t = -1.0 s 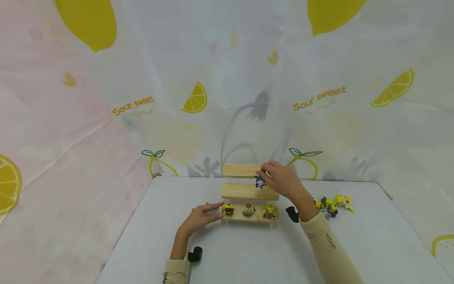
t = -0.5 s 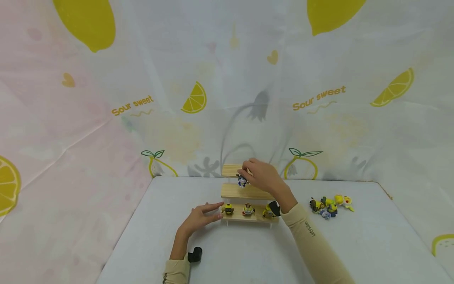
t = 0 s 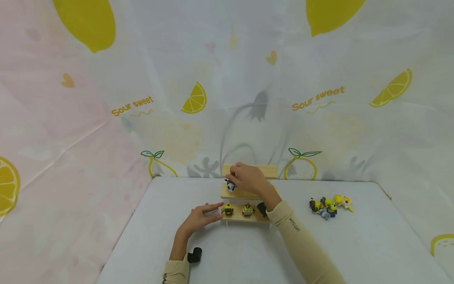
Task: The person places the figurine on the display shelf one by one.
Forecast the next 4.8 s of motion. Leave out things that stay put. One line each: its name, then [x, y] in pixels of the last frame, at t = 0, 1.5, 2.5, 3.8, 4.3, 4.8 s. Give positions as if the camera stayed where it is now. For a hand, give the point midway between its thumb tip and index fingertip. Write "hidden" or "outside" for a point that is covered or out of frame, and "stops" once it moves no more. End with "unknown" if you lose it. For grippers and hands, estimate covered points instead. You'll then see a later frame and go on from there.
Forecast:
right hand: [226, 179] [224, 185] [249, 186] [292, 198] [306, 203] [315, 203]

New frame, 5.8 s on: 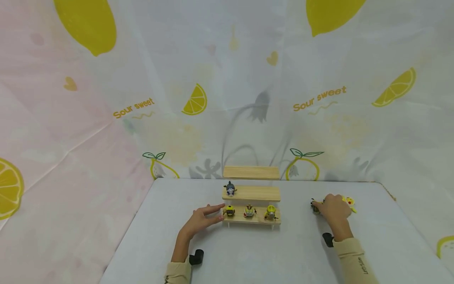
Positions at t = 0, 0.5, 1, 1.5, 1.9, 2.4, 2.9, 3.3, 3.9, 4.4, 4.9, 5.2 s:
golden-headed figurine with dark shield: [315, 206] [313, 204] [313, 205] [312, 205] [309, 202] [299, 195] [283, 186] [271, 183] [255, 185] [250, 187] stops
right hand: [318, 207] [312, 208] [309, 209] [308, 209] [305, 206] [294, 199] [279, 191] [267, 186] [251, 189] [246, 191] stops

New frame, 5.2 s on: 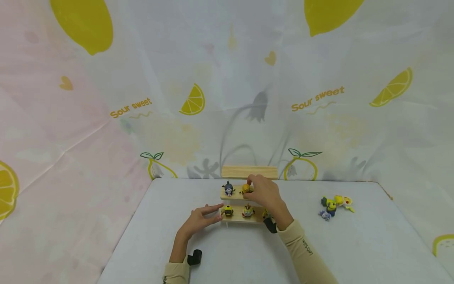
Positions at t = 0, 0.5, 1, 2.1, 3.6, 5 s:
right hand: [242, 193] [248, 192] [261, 193] [294, 200] [329, 207] [320, 203]

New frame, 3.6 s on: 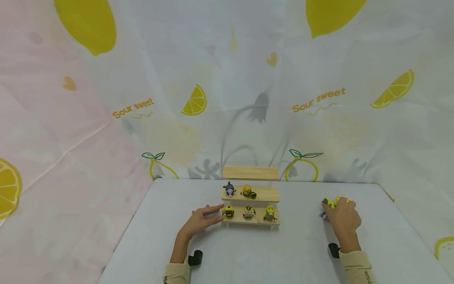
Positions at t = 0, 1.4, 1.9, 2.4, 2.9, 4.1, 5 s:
yellow figurine with dark blue cape: [331, 205] [326, 202] [308, 196] [293, 190] [278, 187] [271, 189] [271, 191]
right hand: [330, 208] [321, 204] [305, 195] [289, 189] [274, 185] [265, 191] [290, 195]

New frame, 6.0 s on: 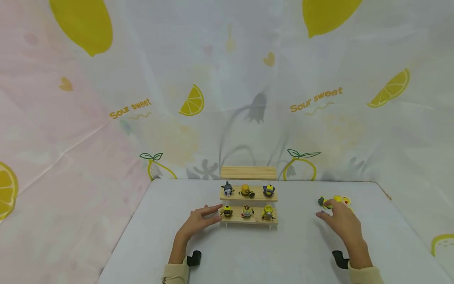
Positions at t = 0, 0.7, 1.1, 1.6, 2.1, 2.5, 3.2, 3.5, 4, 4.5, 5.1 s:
small light blue figurine: hidden [324, 215] [324, 214] [322, 209] [315, 200] [301, 189] [269, 168] [252, 163] [233, 158] [227, 164] [226, 167]
right hand: [319, 211] [322, 220] [322, 219] [320, 213] [311, 201] [298, 191] [264, 171] [247, 165] [227, 160] [221, 167] [223, 169]

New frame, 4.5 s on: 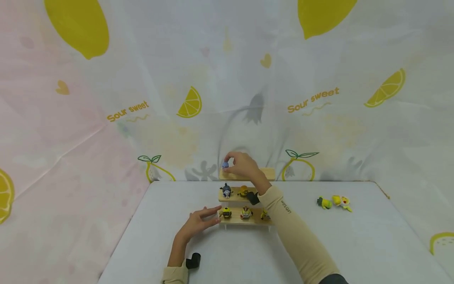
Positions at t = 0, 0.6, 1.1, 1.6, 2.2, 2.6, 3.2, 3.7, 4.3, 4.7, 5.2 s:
right hand: [220, 168] [221, 171] [226, 168] [243, 165] [270, 173] [286, 177] [304, 191] [320, 204] [324, 209] stops

